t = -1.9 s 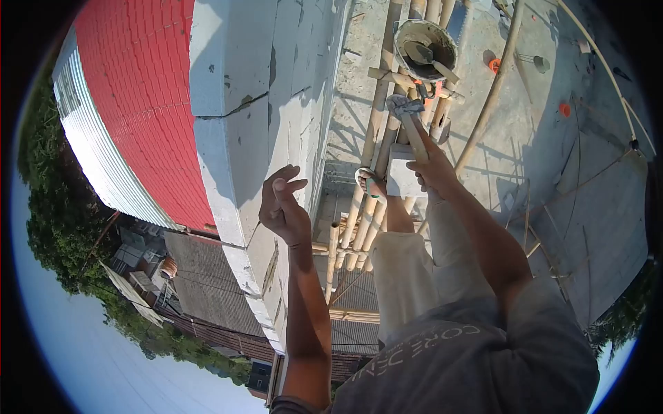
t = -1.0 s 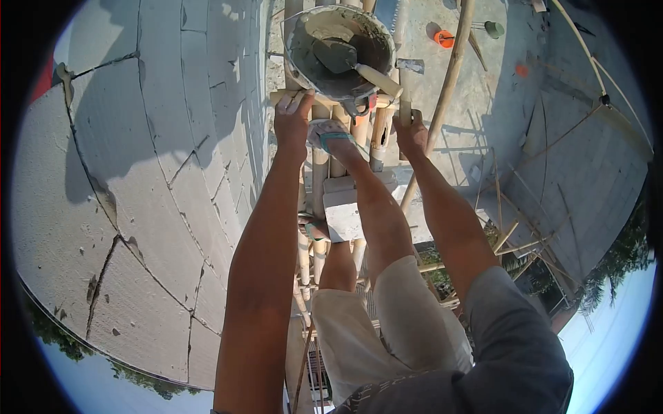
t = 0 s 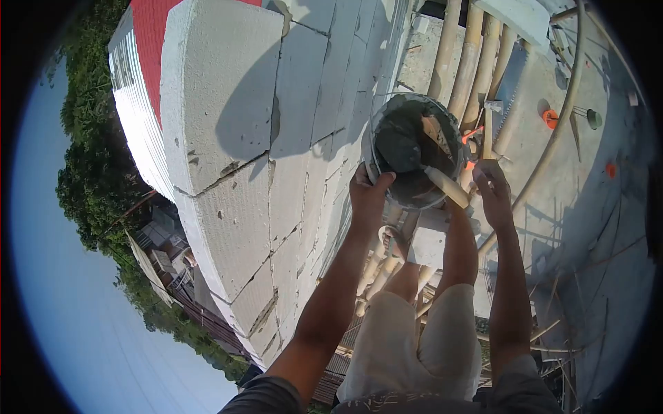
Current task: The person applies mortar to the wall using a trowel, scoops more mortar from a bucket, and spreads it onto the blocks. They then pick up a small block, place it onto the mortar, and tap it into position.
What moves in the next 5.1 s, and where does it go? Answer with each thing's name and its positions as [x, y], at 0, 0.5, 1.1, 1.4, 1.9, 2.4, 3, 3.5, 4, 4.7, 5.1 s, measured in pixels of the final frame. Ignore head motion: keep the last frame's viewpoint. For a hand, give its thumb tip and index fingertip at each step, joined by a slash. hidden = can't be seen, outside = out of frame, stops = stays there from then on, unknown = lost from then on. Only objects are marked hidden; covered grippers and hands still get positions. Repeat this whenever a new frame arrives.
mortar-coated orange bucket: [416, 150] [384, 202] [361, 272] [357, 263] [341, 278] [341, 292] [344, 291] [356, 290] [346, 300] [344, 293] [338, 295]
masonry trowel: [420, 166] [405, 184] [395, 245] [378, 246] [328, 168] [274, 208] [333, 47] [317, 112] [297, 190] [297, 189] [249, 209]
left hand: [391, 171]/[385, 157] [350, 204]/[341, 170] [329, 259]/[318, 249] [325, 277]/[305, 291] [324, 292]/[318, 296] [327, 310]/[324, 307] [332, 307]/[329, 307] [341, 309]/[337, 302] [333, 315]/[330, 313] stops
right hand: [475, 172]/[477, 160] [442, 223]/[451, 190] [422, 259]/[418, 248] [418, 272]/[404, 256] [347, 219]/[344, 195] [280, 242]/[296, 222] [329, 86]/[344, 89] [324, 146]/[329, 134] [296, 224]/[300, 211] [292, 226]/[302, 223] [264, 252]/[277, 250]

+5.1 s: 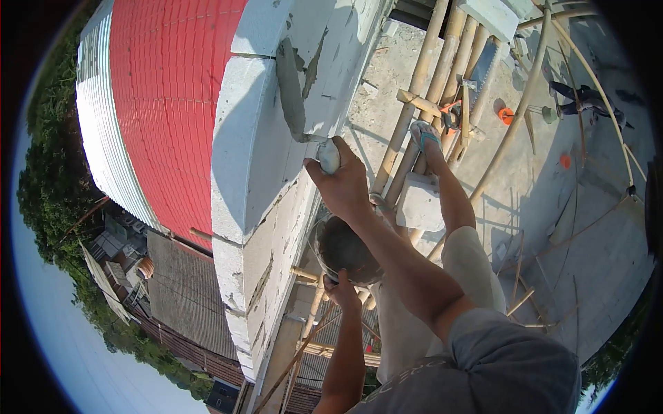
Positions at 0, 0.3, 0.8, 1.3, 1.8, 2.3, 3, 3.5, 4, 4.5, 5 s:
mortar-coated orange bucket: [350, 246] [352, 245] [354, 246] [362, 231] [362, 221] [372, 203] [375, 207] [388, 190] [399, 171] [377, 212] [362, 233]
masonry trowel: [297, 109] [320, 106] [328, 121] [303, 99] [368, 50] [320, 48] outside outside outside [348, 37] [343, 51]
left hand: [343, 268]/[338, 268] [344, 266]/[340, 267] [347, 266]/[339, 263] [346, 257]/[336, 254] [350, 243]/[345, 241] [357, 228]/[346, 224] [360, 232]/[350, 226] [371, 216]/[363, 211] [383, 196]/[377, 194] [369, 234]/[360, 230] [350, 257]/[340, 252]
right hand: [308, 157]/[321, 157] [317, 141]/[329, 133] [322, 157]/[332, 157] [305, 149]/[322, 137] [352, 93]/[353, 92] [318, 90]/[337, 83] outside outside outside [340, 66]/[342, 74] [342, 75]/[354, 80]

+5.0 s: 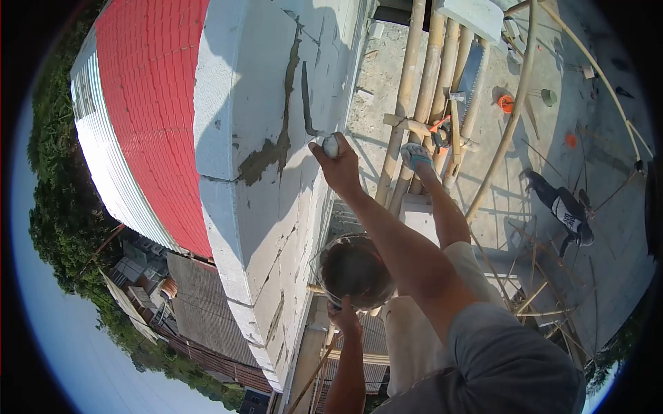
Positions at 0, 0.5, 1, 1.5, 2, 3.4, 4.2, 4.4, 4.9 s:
mortar-coated orange bucket: [356, 272] [365, 267] [357, 270] [360, 267] [368, 265] [342, 346] outside outside outside
masonry trowel: [310, 114] [303, 82] [327, 87] [291, 112] [300, 62] [399, 323] outside outside outside
left hand: [347, 295]/[338, 290] [354, 291]/[348, 288] [346, 294]/[338, 290] [352, 289]/[345, 285] [357, 288]/[350, 284] [322, 359]/[321, 357] outside outside outside
right hand: [312, 143]/[326, 143] [311, 113]/[323, 103] [316, 124]/[325, 126] [299, 149]/[317, 137] [307, 99]/[320, 86] [434, 337]/[436, 316] outside outside outside

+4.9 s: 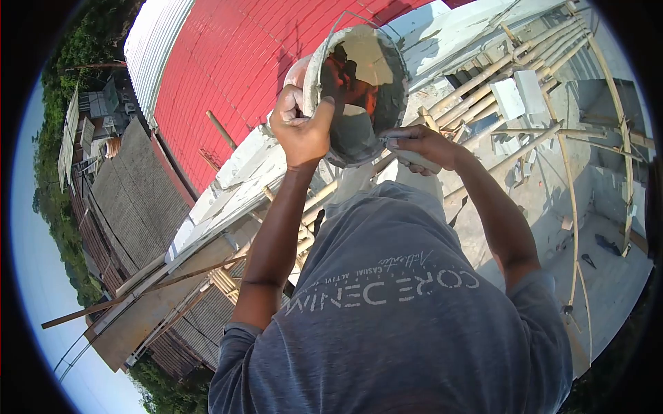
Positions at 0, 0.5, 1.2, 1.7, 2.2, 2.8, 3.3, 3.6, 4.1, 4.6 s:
mortar-coated orange bucket: [350, 95] [280, 133] [252, 222] [211, 245] [235, 241] [269, 225] [275, 231] [273, 234] [272, 220] [276, 223]
masonry trowel: [365, 137] [380, 78] [391, 56] [370, 86] [366, 148] [342, 136] [327, 97] [315, 118] [326, 100] [333, 102]
left hand: [325, 97]/[312, 106] [253, 164]/[248, 183] [231, 251]/[223, 250] [192, 266]/[188, 272] [216, 250]/[211, 256] [248, 234]/[244, 236] [256, 238]/[253, 240] [256, 240]/[252, 241] [255, 229]/[251, 229] [259, 230]/[255, 231]
right hand: [394, 141]/[381, 136] [416, 101]/[396, 99] [406, 99]/[398, 91] [356, 132]/[357, 127] [346, 183]/[354, 180] [327, 160]/[334, 155] [323, 117]/[332, 115] [310, 138]/[320, 135] [315, 122]/[326, 120] [321, 121]/[331, 121]

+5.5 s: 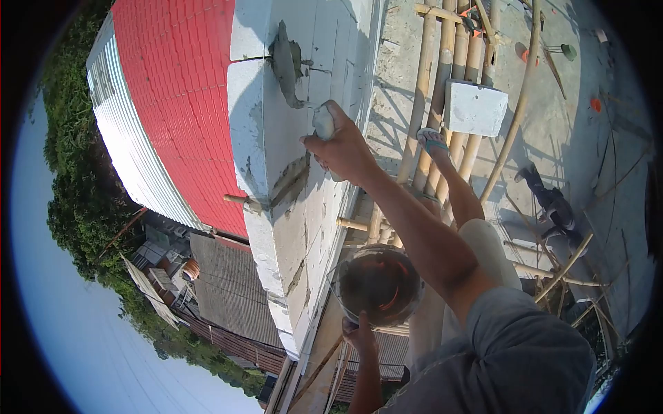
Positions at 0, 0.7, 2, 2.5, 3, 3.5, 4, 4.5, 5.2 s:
mortar-coated orange bucket: [378, 286] [378, 280] [379, 276] [379, 276] [385, 273] [376, 277] [372, 316] outside outside
masonry trowel: [293, 83] [303, 92] [316, 87] [330, 99] [305, 101] [269, 97] [463, 283] outside [343, 391]
left hand: [363, 311]/[359, 313] [366, 305]/[361, 305] [365, 300]/[361, 302] [366, 301]/[362, 303] [369, 297]/[363, 299] [362, 300]/[357, 306] [333, 332]/[329, 335] outside outside
right hand: [307, 140]/[316, 112] [311, 133]/[326, 117] [318, 126]/[332, 113] [327, 136]/[338, 127] [319, 144]/[332, 128] [300, 154]/[305, 122] [502, 300]/[501, 268] outside/[386, 407] [403, 406]/[404, 373]

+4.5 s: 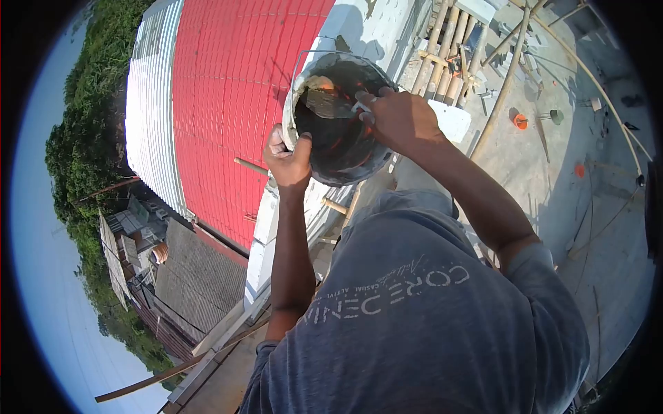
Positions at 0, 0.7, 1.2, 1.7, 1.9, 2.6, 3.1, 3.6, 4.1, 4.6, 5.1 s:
mortar-coated orange bucket: [342, 119] [316, 126] [331, 109] [343, 155] [348, 163] [349, 202] [350, 190] [353, 194] [354, 195] [355, 195] [355, 188]
masonry trowel: [335, 105] [336, 125] [342, 144] [364, 139] [368, 115] [336, 84] [349, 69] [360, 78] [347, 78] [344, 72] [364, 83]
left hand: [307, 132]/[297, 141] [295, 136]/[284, 147] [300, 131]/[293, 145] [313, 161]/[309, 159] [327, 171]/[325, 173] [336, 209]/[335, 210] [336, 200]/[333, 199] [339, 203]/[336, 203] [340, 204]/[338, 204] [340, 205]/[338, 205] [341, 197]/[338, 198]
right hand: [366, 113]/[362, 94] [370, 121]/[370, 107] [375, 149]/[363, 155] [387, 158]/[381, 160] [378, 136]/[376, 133] [337, 105]/[344, 99] [348, 88]/[354, 86] [350, 95]/[353, 93] [346, 94]/[353, 93] [344, 91]/[351, 88] [355, 95]/[360, 96]

